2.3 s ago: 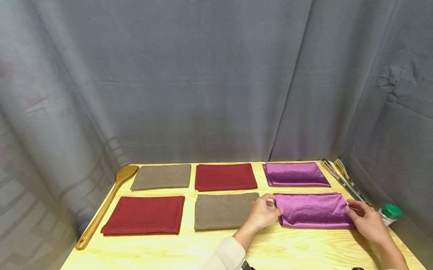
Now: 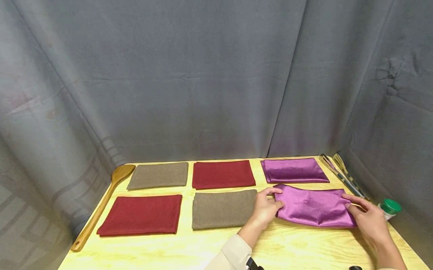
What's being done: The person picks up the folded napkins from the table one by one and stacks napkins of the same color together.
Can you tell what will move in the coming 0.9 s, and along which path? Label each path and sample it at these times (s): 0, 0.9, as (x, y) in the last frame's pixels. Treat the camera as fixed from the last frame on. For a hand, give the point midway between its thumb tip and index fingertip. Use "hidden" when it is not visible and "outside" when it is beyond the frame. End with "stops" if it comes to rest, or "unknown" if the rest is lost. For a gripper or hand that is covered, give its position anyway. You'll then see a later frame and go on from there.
purple satin folded napkin: (314, 207) (304, 181)
left hand: (288, 201) (277, 177)
right hand: (348, 201) (339, 174)

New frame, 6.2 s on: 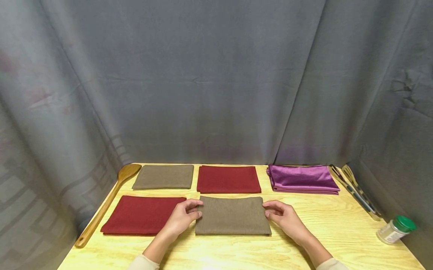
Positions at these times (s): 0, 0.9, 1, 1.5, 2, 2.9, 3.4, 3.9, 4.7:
gray-brown folded napkin: (233, 216) (233, 220) (233, 220) (234, 221) (234, 217) (231, 209) (216, 195) (199, 182) (169, 171)
left hand: (204, 212) (211, 215) (212, 216) (211, 218) (208, 212) (203, 204) (187, 189) (171, 178) (146, 166)
right hand: (267, 211) (264, 214) (264, 214) (265, 216) (268, 212) (266, 204) (251, 192) (233, 179) (199, 170)

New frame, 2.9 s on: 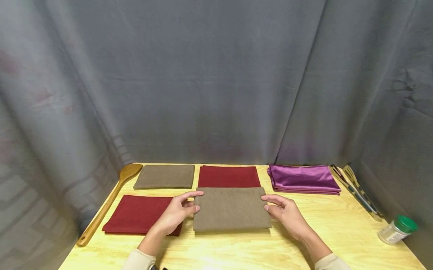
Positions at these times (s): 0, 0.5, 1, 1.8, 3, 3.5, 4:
gray-brown folded napkin: (231, 208) (216, 194) (200, 182) (170, 171) (165, 172) stops
left hand: (203, 203) (187, 189) (172, 177) (147, 166) (143, 170) (142, 172) (139, 174)
right hand: (266, 204) (252, 192) (234, 179) (199, 170) (192, 171) (192, 172) (197, 170)

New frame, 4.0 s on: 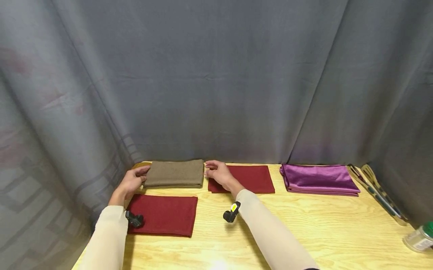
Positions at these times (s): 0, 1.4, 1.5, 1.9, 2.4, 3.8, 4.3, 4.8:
dark red folded napkin: (160, 214) (160, 214) (160, 214) (157, 218) (156, 220) (163, 221) (163, 219) (174, 206)
left hand: (148, 173) (126, 210) (126, 211) (129, 211) (133, 213) (140, 218) (136, 214) (143, 199)
right hand: (207, 169) (199, 212) (198, 213) (195, 216) (192, 219) (195, 211) (197, 211) (210, 198)

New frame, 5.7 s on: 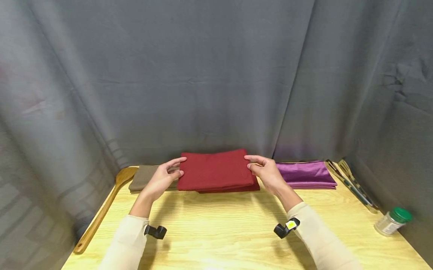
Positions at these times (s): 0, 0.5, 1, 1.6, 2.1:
dark red folded napkin: (216, 170) (227, 168) (227, 173) stops
left hand: (185, 167) (200, 165) (202, 170) (203, 172) (203, 174)
right hand: (250, 163) (259, 161) (257, 168) (256, 171) (257, 172)

